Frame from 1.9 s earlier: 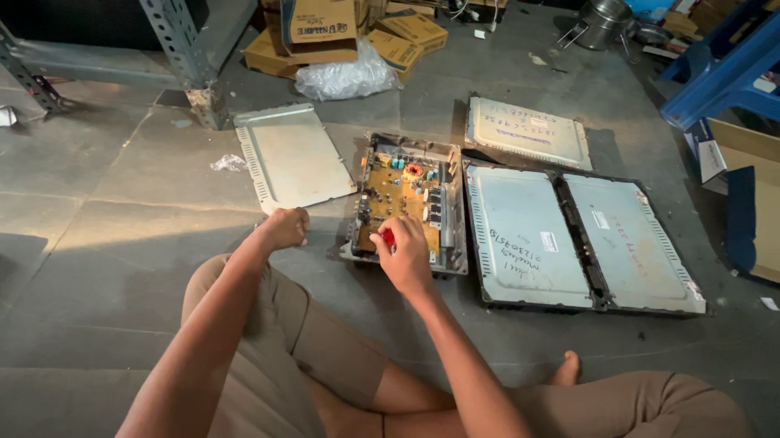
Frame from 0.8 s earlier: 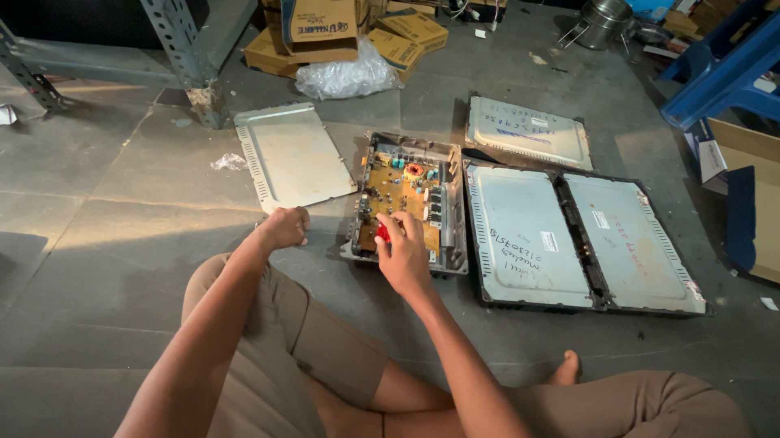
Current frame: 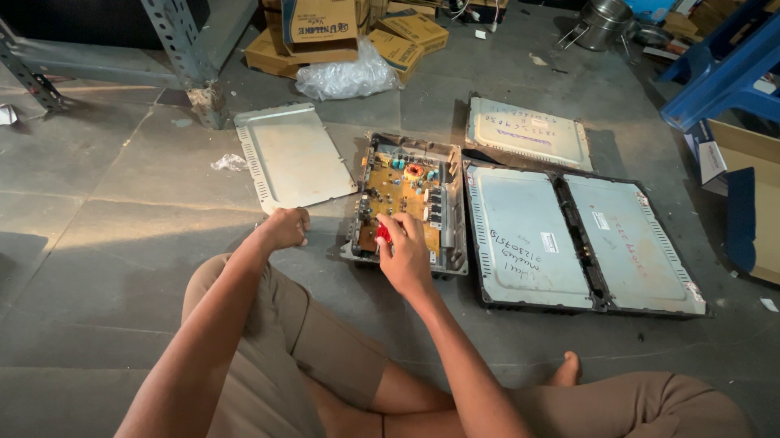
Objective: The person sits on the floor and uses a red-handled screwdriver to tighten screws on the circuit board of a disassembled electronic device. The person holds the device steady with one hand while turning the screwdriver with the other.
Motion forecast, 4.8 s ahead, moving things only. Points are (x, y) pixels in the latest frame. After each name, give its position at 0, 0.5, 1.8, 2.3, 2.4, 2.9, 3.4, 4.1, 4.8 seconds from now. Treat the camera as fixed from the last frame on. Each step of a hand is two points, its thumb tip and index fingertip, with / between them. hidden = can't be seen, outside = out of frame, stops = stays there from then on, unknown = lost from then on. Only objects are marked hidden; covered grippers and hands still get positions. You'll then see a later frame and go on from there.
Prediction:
right hand: (379, 240)/(380, 216) (379, 239)/(379, 215) (378, 239)/(374, 217) (378, 238)/(371, 219) (378, 238)/(371, 219) (382, 237)/(372, 218) (372, 240)/(370, 228) (378, 237)/(376, 224) (390, 240)/(379, 216)

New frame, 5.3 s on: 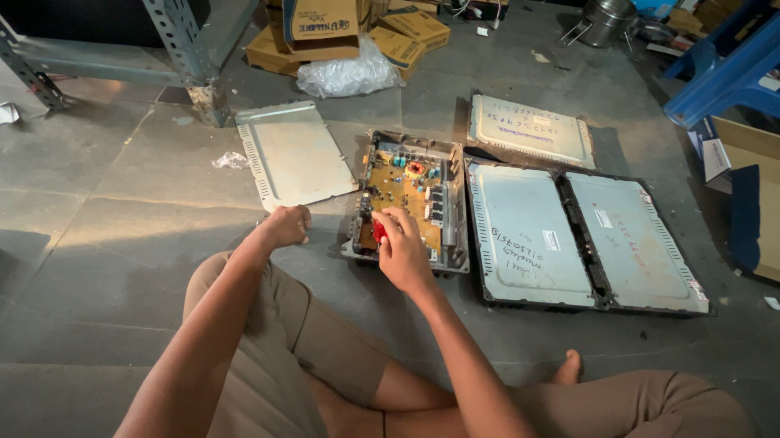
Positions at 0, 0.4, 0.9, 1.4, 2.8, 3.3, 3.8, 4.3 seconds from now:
right hand: (384, 239)/(375, 213) (368, 236)/(373, 218) (381, 230)/(376, 215) (379, 235)/(375, 220) (375, 239)/(374, 220) (381, 234)/(371, 218) (380, 233)/(373, 218) (374, 233)/(378, 213)

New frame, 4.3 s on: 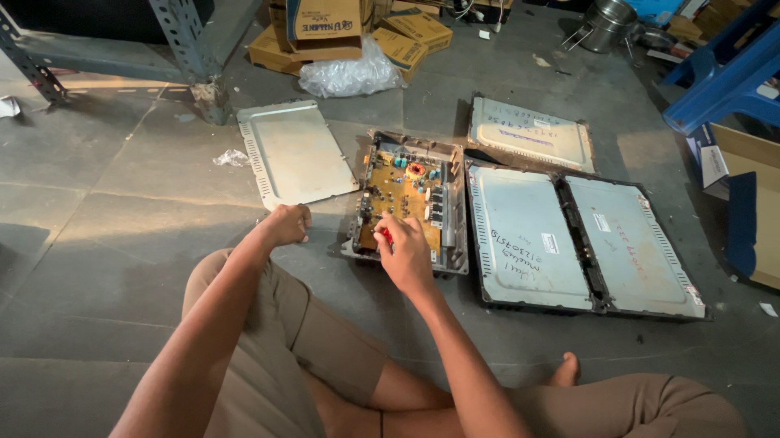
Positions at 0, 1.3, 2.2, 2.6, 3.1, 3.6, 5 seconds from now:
right hand: (375, 234)/(380, 214) (377, 235)/(379, 214) (378, 235)/(380, 219) (382, 235)/(375, 215) (371, 240)/(374, 223) (395, 235)/(379, 214) (377, 236)/(376, 223)

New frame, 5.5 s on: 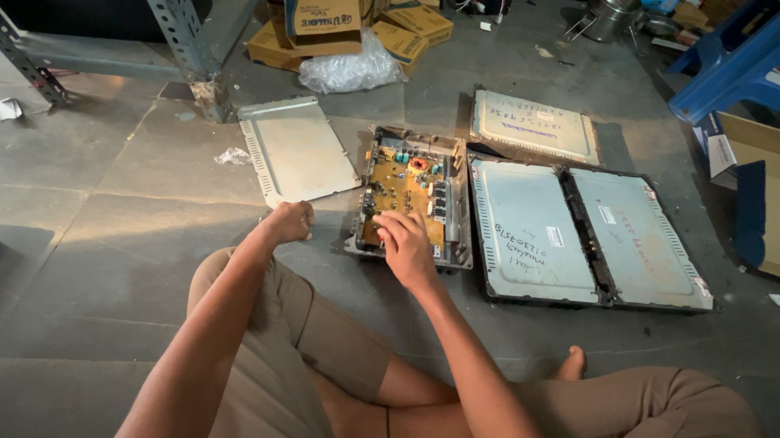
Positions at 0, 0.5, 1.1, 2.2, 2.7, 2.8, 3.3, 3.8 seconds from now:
left hand: (308, 237)/(307, 224) (308, 236)/(307, 223) (308, 235)/(308, 223) (307, 235)/(308, 224) (308, 236)/(308, 224) (308, 235)/(308, 224) (331, 223)/(314, 222) (353, 219)/(358, 205)

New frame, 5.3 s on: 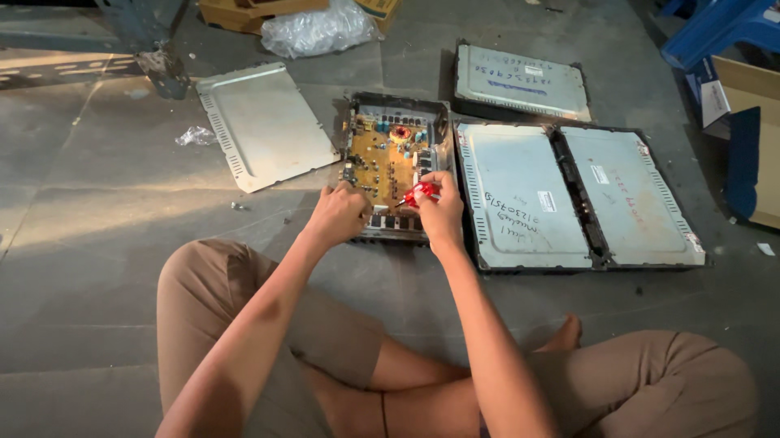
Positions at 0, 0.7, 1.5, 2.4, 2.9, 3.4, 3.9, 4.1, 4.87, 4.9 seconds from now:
red-handled screwdriver: (420, 193) (414, 200) (418, 198) (412, 201) (405, 204) (400, 202) (397, 208) (397, 209) (399, 201) (401, 201)
left hand: (360, 216)/(365, 216) (293, 188)/(295, 192) (278, 216)/(271, 206) (288, 219)/(278, 218) stops
right hand: (418, 193)/(422, 181) (412, 198)/(417, 186) (414, 196)/(417, 183) (405, 200)/(412, 184) (399, 206)/(401, 190) (387, 206)/(400, 196) (398, 208)/(388, 197) (396, 208)/(389, 200) (396, 205)/(393, 192) (397, 205)/(394, 193)

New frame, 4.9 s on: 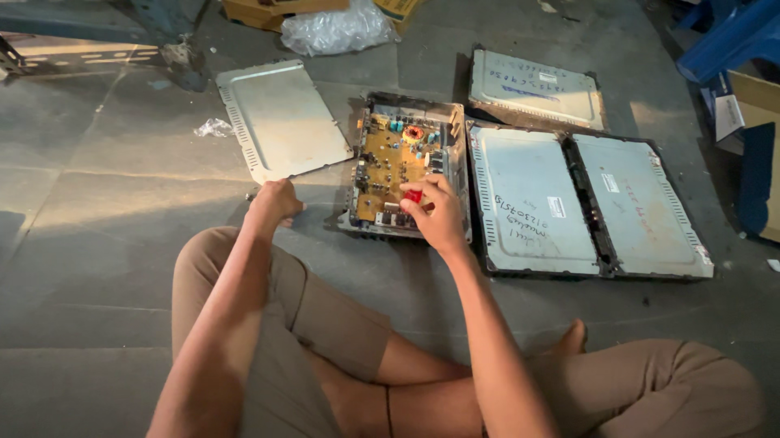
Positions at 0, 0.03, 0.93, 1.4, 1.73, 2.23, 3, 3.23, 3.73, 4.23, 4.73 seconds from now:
left hand: (304, 205)/(291, 210) (304, 205)/(291, 210) (302, 205)/(291, 209) (304, 205)/(290, 209) (305, 206)/(289, 209) (305, 207)/(290, 211) (306, 207)/(291, 210) (306, 207)/(290, 210) (307, 206)/(291, 210) (305, 206)/(291, 210) (350, 203)/(341, 210)

